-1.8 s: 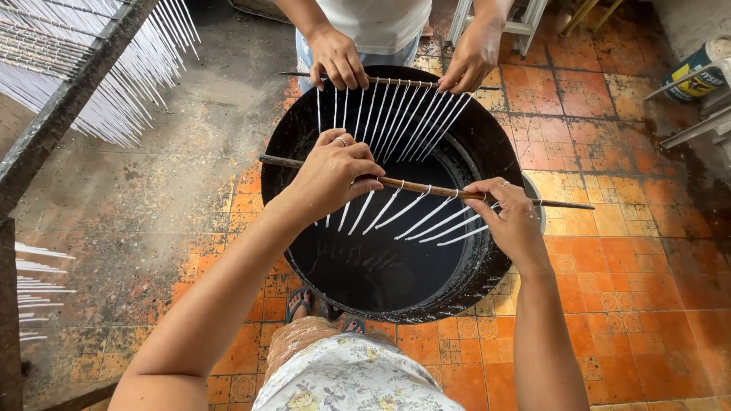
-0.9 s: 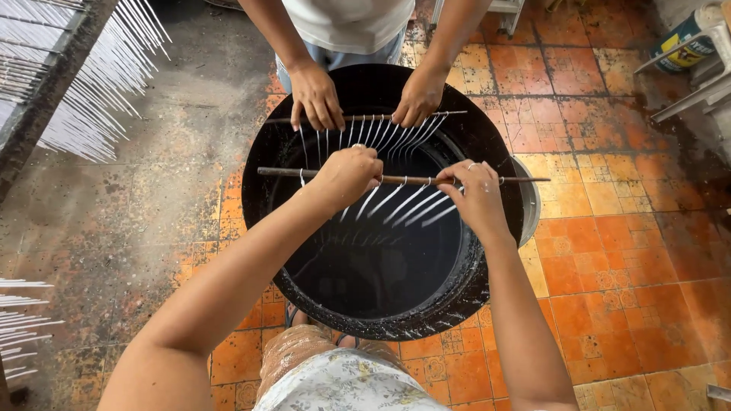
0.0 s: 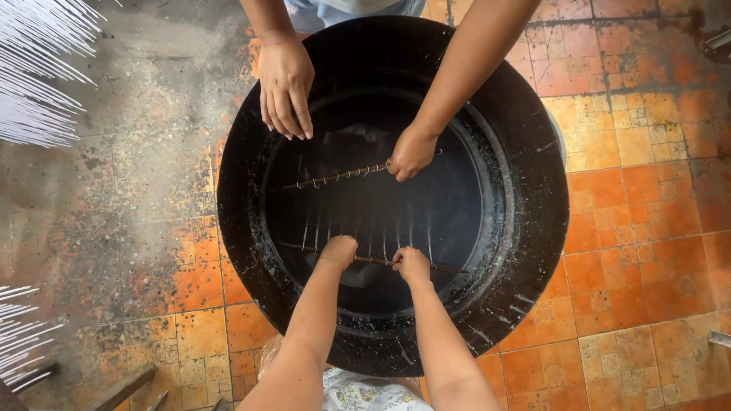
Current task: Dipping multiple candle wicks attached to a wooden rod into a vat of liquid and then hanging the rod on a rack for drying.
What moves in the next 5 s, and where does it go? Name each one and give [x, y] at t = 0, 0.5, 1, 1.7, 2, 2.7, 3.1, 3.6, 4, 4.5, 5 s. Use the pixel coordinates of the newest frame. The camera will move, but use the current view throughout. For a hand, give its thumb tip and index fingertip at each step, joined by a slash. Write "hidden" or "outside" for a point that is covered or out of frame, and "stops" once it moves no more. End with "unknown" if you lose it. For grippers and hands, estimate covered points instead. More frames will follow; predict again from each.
brown wooden rod with white wicks: [372, 260] [375, 265] [382, 247] [444, 262] [432, 291] [436, 307] [441, 280] [428, 156] [388, 208] [381, 227] [386, 218]
left hand: [349, 258]/[348, 254] [349, 263]/[349, 261] [359, 247]/[357, 239] [401, 268]/[398, 259] [521, 355]/[563, 347] [439, 310]/[438, 274] [397, 287]/[390, 267] [389, 161]/[387, 151] [362, 211]/[360, 204] [352, 226]/[356, 225] [356, 216]/[355, 210]
right hand: [396, 268]/[395, 264] [398, 273]/[398, 269] [410, 256]/[410, 252] [506, 276]/[505, 265] [500, 305]/[504, 298] [489, 319]/[491, 306] [513, 305]/[513, 288] [478, 173]/[480, 161] [417, 215]/[417, 209] [402, 232]/[403, 229] [410, 226]/[412, 221]

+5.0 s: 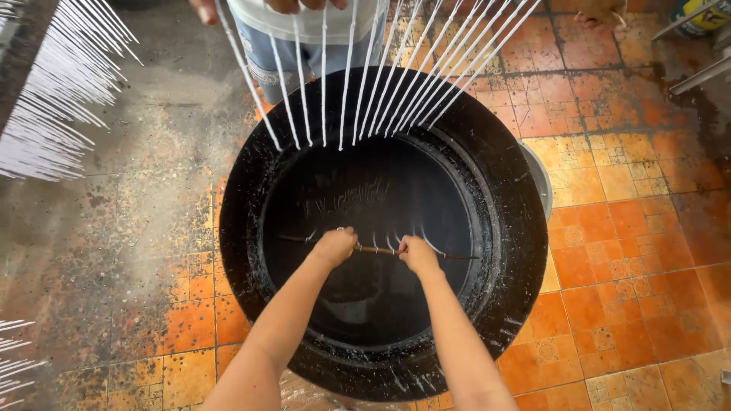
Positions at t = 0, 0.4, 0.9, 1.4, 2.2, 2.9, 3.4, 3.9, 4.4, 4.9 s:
brown wooden rod with white wicks: [377, 250] [392, 222] [412, 232] [420, 276] [444, 292] [437, 281] [436, 278] [425, 273] [412, 262] [411, 263]
left hand: [349, 249]/[348, 243] [359, 224]/[358, 214] [362, 232]/[360, 225] [367, 285]/[363, 268] [172, 410]/[178, 396] [307, 328]/[268, 289] [364, 394]/[324, 384] [302, 333]/[267, 295] [301, 318]/[265, 276] [293, 315]/[267, 275]
right hand: [401, 258]/[402, 253] [428, 235]/[427, 229] [468, 247]/[467, 234] [509, 296]/[509, 273] [535, 318]/[528, 303] [522, 302]/[516, 288] [515, 301]/[509, 288] [504, 294]/[499, 279] [484, 280]/[479, 266] [481, 279]/[477, 265]

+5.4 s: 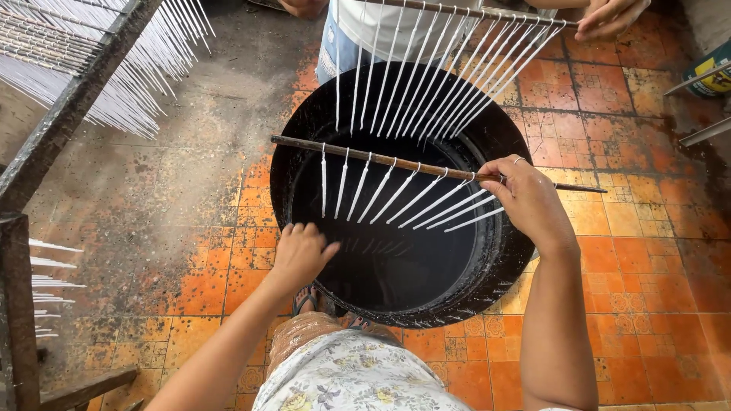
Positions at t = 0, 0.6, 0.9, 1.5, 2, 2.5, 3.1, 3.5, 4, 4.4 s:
brown wooden rod with white wicks: [434, 170] [447, 176] [446, 161] [396, 232] [393, 234] [423, 180] [456, 140] [458, 139] [467, 143] [470, 153]
left hand: [339, 249]/[321, 249] [418, 188]/[426, 174] [404, 158]/[403, 151] [367, 231]/[366, 224] [364, 231]/[364, 224] [387, 177]/[384, 172] [411, 141]/[404, 135] [411, 144]/[404, 139] [420, 150]/[411, 150] [423, 160]/[415, 160]
right hand: [483, 183]/[480, 176] [497, 190]/[496, 185] [490, 177]/[488, 171] [423, 243]/[422, 238] [420, 245]/[419, 241] [457, 193]/[456, 188] [511, 171]/[518, 157] [441, 240]/[445, 234] [383, 228]/[382, 265] [380, 219]/[375, 255]

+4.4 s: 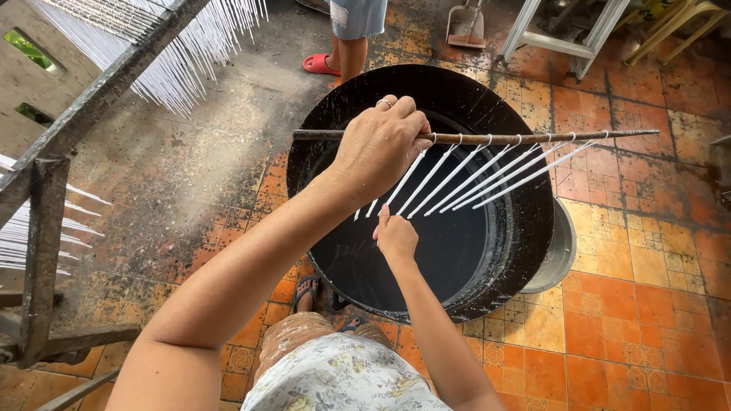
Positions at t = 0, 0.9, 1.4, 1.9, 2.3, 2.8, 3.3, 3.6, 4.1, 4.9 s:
brown wooden rod with white wicks: [473, 139] [483, 155] [471, 132] [435, 125] [409, 189] [403, 199] [415, 153] [434, 123] [464, 104] [453, 122]
left hand: [427, 141]/[419, 140] [434, 155]/[427, 153] [426, 130]/[420, 125] [407, 128]/[404, 120] [384, 190]/[382, 184] [379, 199]/[378, 195] [391, 154]/[389, 149] [405, 124]/[401, 117] [427, 102]/[421, 95] [410, 121]/[403, 113]
right hand: [384, 207]/[374, 242] [393, 211]/[382, 245] [383, 257]/[389, 277] [415, 252]/[419, 244] [420, 241]/[421, 237] [416, 247]/[415, 246] [413, 246]/[414, 244] [422, 251]/[424, 248] [547, 138]/[562, 107] [537, 155]/[557, 123]

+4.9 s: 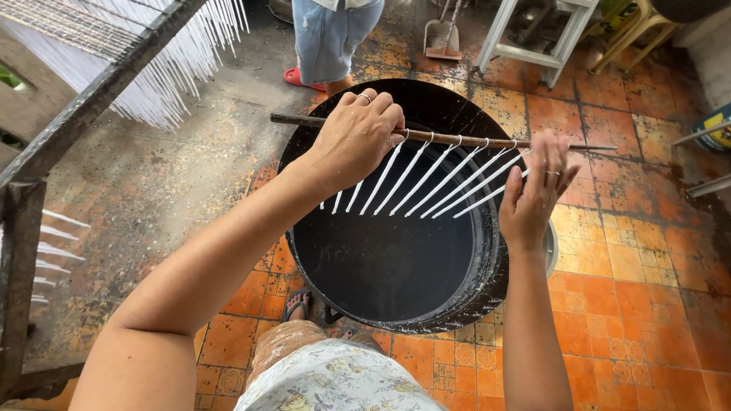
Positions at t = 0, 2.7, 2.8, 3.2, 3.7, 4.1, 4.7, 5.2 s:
brown wooden rod with white wicks: [441, 138] hidden outside outside outside outside outside outside
right hand: [521, 167]/[537, 136] outside outside outside outside outside outside outside

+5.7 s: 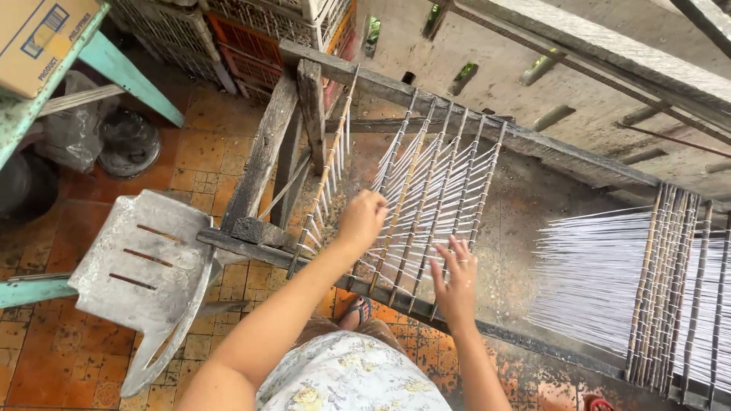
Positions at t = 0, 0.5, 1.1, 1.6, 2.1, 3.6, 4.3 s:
dark wooden rod with white wicks: [385, 179] [383, 182] [396, 150] [439, 397] outside hidden hidden
left hand: [384, 214]/[383, 210] [378, 208]/[369, 208] [400, 162]/[388, 158] outside outside unknown
right hand: [430, 260]/[434, 245] [368, 311]/[375, 276] [368, 381]/[383, 350] outside outside unknown

